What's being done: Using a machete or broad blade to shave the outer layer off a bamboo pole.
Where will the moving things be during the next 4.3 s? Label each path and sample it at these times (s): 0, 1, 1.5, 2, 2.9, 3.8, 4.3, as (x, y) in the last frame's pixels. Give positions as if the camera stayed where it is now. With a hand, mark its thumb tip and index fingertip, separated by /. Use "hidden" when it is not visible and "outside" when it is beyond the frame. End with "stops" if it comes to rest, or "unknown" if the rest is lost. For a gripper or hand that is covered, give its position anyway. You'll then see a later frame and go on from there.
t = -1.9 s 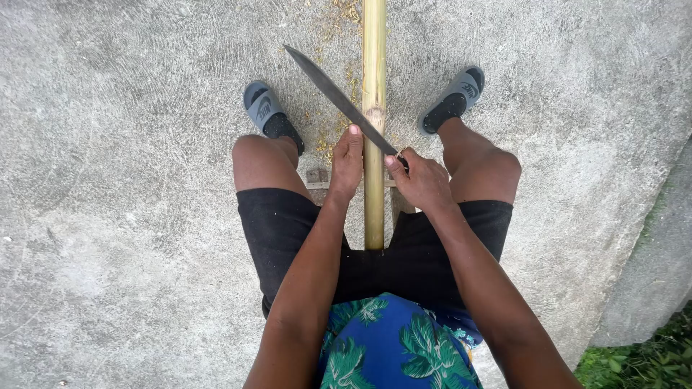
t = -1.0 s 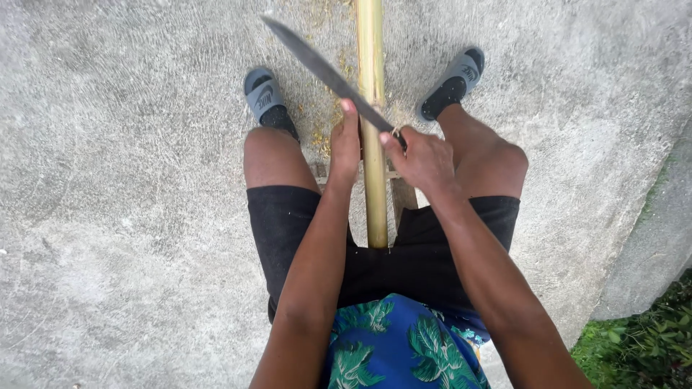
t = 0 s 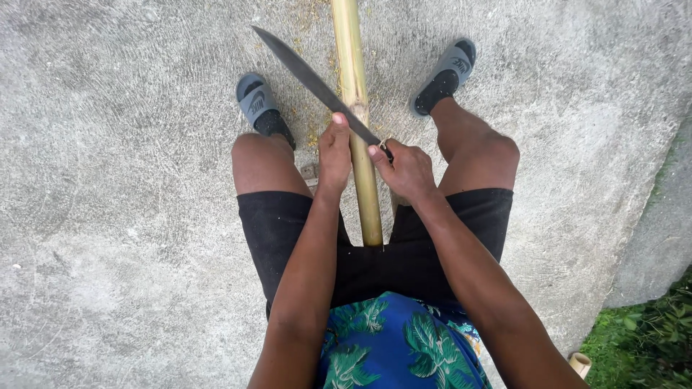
machete with dark handle: (336, 105) (462, 155) (492, 66) (490, 36) (493, 31) (489, 39) (488, 42)
left hand: (337, 117)/(360, 132) (458, 155)/(427, 136) (465, 84)/(426, 77) (455, 62)/(419, 60) (457, 65)/(427, 63) stops
right hand: (369, 149)/(390, 164) (495, 180)/(496, 203) (536, 72)/(591, 70) (559, 20)/(589, 26) (556, 23)/(573, 28) (544, 32)/(579, 41) (544, 38)/(584, 43)

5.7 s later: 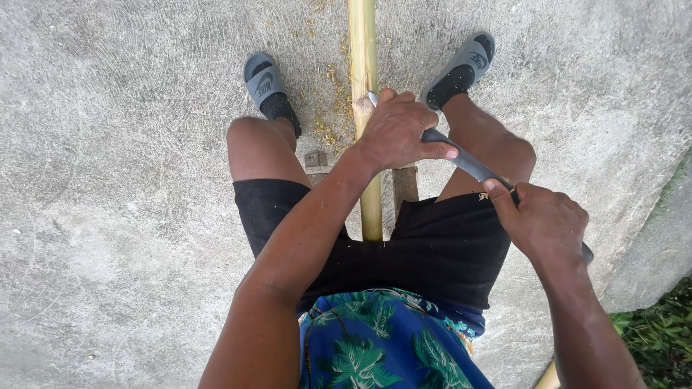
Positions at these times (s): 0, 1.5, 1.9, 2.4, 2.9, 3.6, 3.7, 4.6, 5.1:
machete with dark handle: (471, 166) (424, 188) (403, 195) (468, 141) (461, 132) (446, 146) (444, 146) (411, 184) (394, 195)
left hand: (457, 165)/(428, 144) (428, 193)/(394, 162) (414, 197)/(381, 163) (374, 98)/(345, 81) (357, 67)/(345, 73) (357, 78)/(334, 69) (356, 74)/(337, 79) (443, 140)/(404, 154) (431, 147)/(401, 158)
right hand: (487, 186)/(517, 224) (440, 218)/(453, 247) (409, 222)/(411, 251) (466, 192)/(460, 216) (469, 189)/(469, 204) (466, 182)/(478, 192) (466, 183)/(478, 192) (423, 212)/(427, 235) (399, 225)/(397, 247)

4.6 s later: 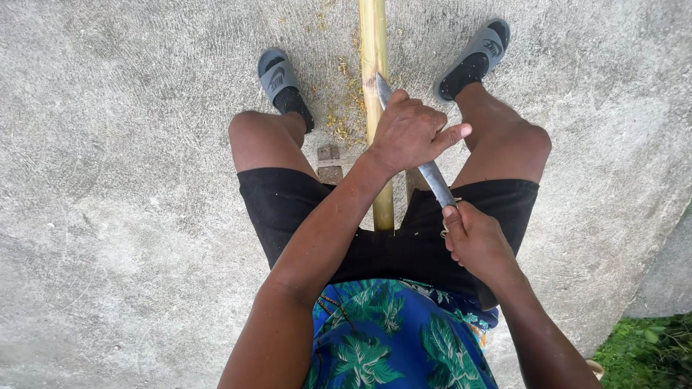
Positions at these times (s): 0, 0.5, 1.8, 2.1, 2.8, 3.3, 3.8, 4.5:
machete with dark handle: (432, 178) (414, 189) (387, 44) (383, 75) (382, 10) (379, 40) outside (479, 15)
long partly shaved bamboo pole: (374, 104) (374, 104) (374, 104) (374, 104) (374, 104) (374, 104) (374, 104) (364, 6)
left hand: (467, 132)/(426, 147) (454, 140)/(422, 151) (357, 52)/(325, 48) (350, 73)/(317, 70) (339, 18)/(306, 17) (339, 40)/(309, 47) outside (394, 21)/(370, 10)
right hand: (444, 206)/(448, 230) (419, 220)/(417, 243) (416, 59)/(437, 71) (407, 84)/(433, 89) (402, 19)/(428, 28) (405, 50)/(432, 63) outside (460, 48)/(463, 53)

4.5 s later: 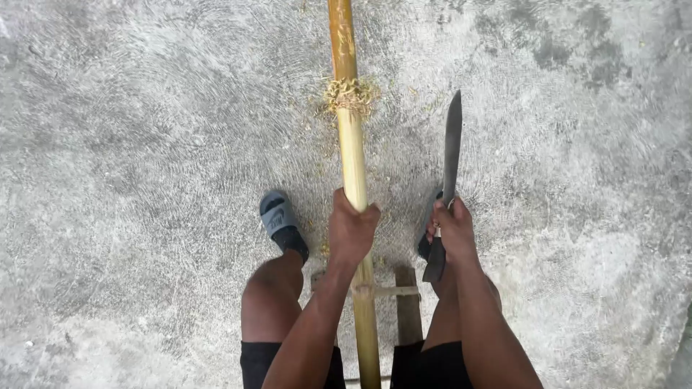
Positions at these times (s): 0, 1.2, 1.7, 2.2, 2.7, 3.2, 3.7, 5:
machete with dark handle: (450, 178) (362, 228) (371, 222) (368, 175) (363, 177) (343, 194) (366, 173) (351, 220)
long partly shaved bamboo pole: (353, 162) (375, 186) (372, 183) (375, 185) (378, 188) (376, 182) (377, 189) (380, 187)
left hand: (374, 198)/(354, 185) (392, 265)/(373, 254) (390, 262)/(372, 252) (392, 265)/(372, 256) stops
right hand: (435, 203)/(439, 207) (399, 260)/(412, 248) (424, 264)/(436, 259) (427, 210)/(439, 207) (422, 215)/(423, 207) (410, 208)/(417, 205) (424, 216)/(430, 214) (421, 217)/(426, 216)

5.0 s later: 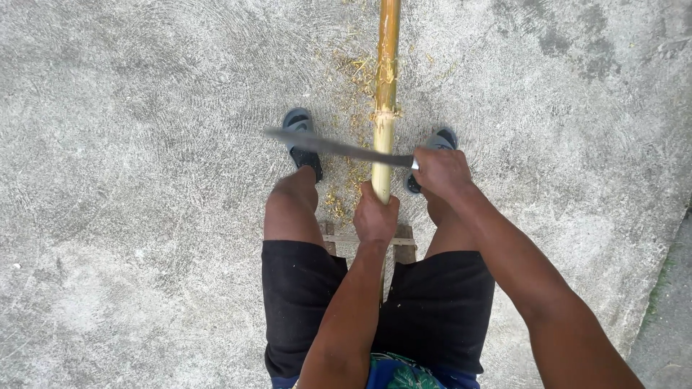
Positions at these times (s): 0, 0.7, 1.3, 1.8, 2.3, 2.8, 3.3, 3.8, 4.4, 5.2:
machete with dark handle: (357, 152) (364, 140) (372, 138) (365, 124) (360, 143) (355, 160) (352, 132) (359, 147) (361, 142) (353, 175)
right hand: (420, 154)/(425, 153) (423, 156)/(424, 153) (427, 164)/(435, 162) (422, 140)/(430, 142) (418, 153)/(416, 149) (417, 159)/(414, 155) (413, 155)/(418, 156) (417, 160)/(420, 159) (422, 146)/(420, 144) (411, 161)/(412, 160)

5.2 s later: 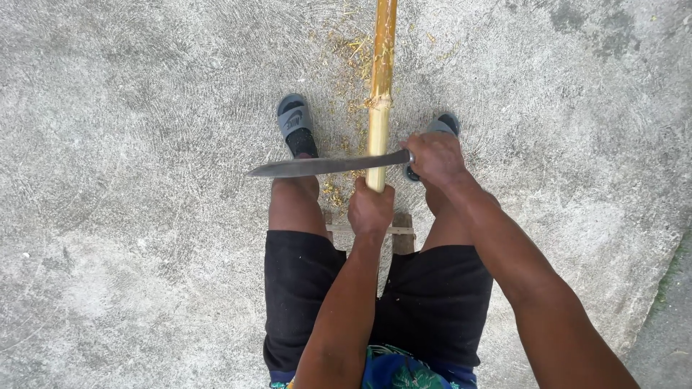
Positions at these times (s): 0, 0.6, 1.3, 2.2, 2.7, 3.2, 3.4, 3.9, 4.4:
machete with dark handle: (348, 164) (343, 135) (424, 113) (389, 163) (371, 175) (421, 99) (388, 133) (358, 165) (404, 116)
left hand: (387, 190)/(364, 183) (387, 188)/(368, 184) (386, 190)/(366, 185) (386, 225)/(374, 216) (386, 206)/(370, 203) (397, 205)/(380, 204) (401, 204)/(382, 205) (398, 204)/(381, 201) (403, 207)/(386, 202)
right hand: (408, 149)/(409, 148) (394, 151)/(405, 158) (429, 162)/(439, 174) (430, 193)/(438, 192) (425, 182)/(430, 179) (441, 150)/(449, 151) (432, 164)/(437, 158) (405, 172)/(417, 179) (435, 159)/(442, 158)

